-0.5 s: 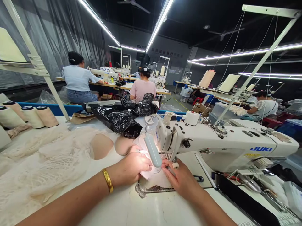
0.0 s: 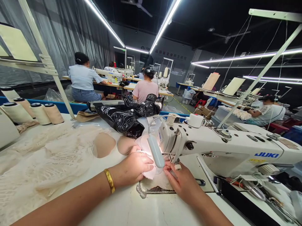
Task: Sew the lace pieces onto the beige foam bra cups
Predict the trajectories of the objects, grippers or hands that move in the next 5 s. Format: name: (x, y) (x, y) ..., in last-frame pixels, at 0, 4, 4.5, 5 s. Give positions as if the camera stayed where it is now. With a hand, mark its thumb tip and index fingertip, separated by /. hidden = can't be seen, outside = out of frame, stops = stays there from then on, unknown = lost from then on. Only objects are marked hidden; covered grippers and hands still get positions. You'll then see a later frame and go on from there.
cream lace piece: hidden (45, 211) outside outside
black thread snips: (200, 183) (200, 183) (200, 183) (186, 183)
left hand: (145, 170)/(150, 173) outside/(21, 224) outside (86, 208)/(98, 219)

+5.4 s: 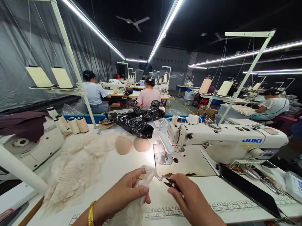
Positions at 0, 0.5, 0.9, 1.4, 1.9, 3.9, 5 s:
cream lace piece: (137, 200) (148, 182) (149, 186) (153, 206) (144, 195) (144, 179) (142, 159)
beige foam bra cup: (142, 144) (142, 144) (142, 144) (142, 144) (142, 144) (141, 181) (156, 171)
black thread snips: (170, 183) (181, 169) (202, 169) stops
left hand: (153, 189)/(157, 178) (111, 150)/(107, 139) (145, 172)/(144, 180) (148, 187)/(145, 185) (140, 174)/(131, 184) unknown
right hand: (171, 184)/(170, 184) (179, 169)/(182, 174) (157, 184)/(155, 185) (150, 186)/(153, 191) (154, 179)/(156, 185) (157, 166)/(150, 163) (171, 168)/(164, 170)

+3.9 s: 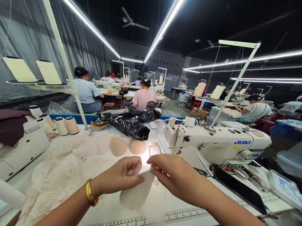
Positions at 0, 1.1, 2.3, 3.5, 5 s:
cream lace piece: (142, 185) (138, 163) (159, 171) (156, 166) (149, 179)
beige foam bra cup: (138, 187) (153, 171) (161, 167) (156, 163) (160, 192)
right hand: (155, 170)/(148, 168) (168, 171)/(160, 174) (171, 167)/(164, 166) (165, 166)/(162, 166) (173, 196)/(170, 187)

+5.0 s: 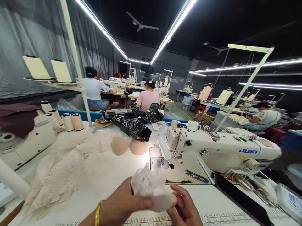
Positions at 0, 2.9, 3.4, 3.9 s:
cream lace piece: (147, 181) (165, 174) (167, 170) (163, 165)
beige foam bra cup: (158, 195) (162, 170) (164, 167) (161, 163)
right hand: (171, 201)/(169, 191) (174, 171)/(168, 175) (177, 165)/(171, 165) (175, 171)/(167, 164)

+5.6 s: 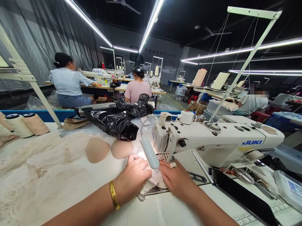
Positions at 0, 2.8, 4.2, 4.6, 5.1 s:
cream lace piece: (153, 177) (145, 160) (141, 154) stops
beige foam bra cup: (152, 172) (145, 156) (143, 152) stops
cream lace piece: hidden hidden outside outside (116, 212)
right hand: (165, 171)/(155, 169) (162, 175)/(157, 177) (119, 195)/(116, 196) (121, 195)/(119, 198) (124, 190)/(130, 195)

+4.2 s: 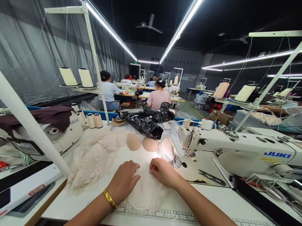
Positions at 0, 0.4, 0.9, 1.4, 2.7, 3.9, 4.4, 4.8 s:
cream lace piece: (146, 191) (151, 184) (154, 177) (159, 186) (166, 166) (160, 154) (160, 152) (159, 151)
beige foam bra cup: (151, 144) (151, 144) (150, 144) (150, 172) (167, 169) (168, 167) (167, 164) (165, 159)
left hand: (137, 174)/(140, 170) (147, 161)/(145, 168) (151, 144)/(154, 144) (148, 162)/(142, 165) (163, 168)/(164, 173) (172, 162)/(172, 166) (171, 161)/(174, 164) (171, 158)/(173, 160)
right hand: (153, 171)/(151, 171) (157, 168)/(156, 169) (159, 166)/(162, 170) (164, 157)/(164, 167) (181, 170)/(174, 172) (182, 170)/(175, 170) (181, 169)/(175, 169) (183, 169)/(175, 167)

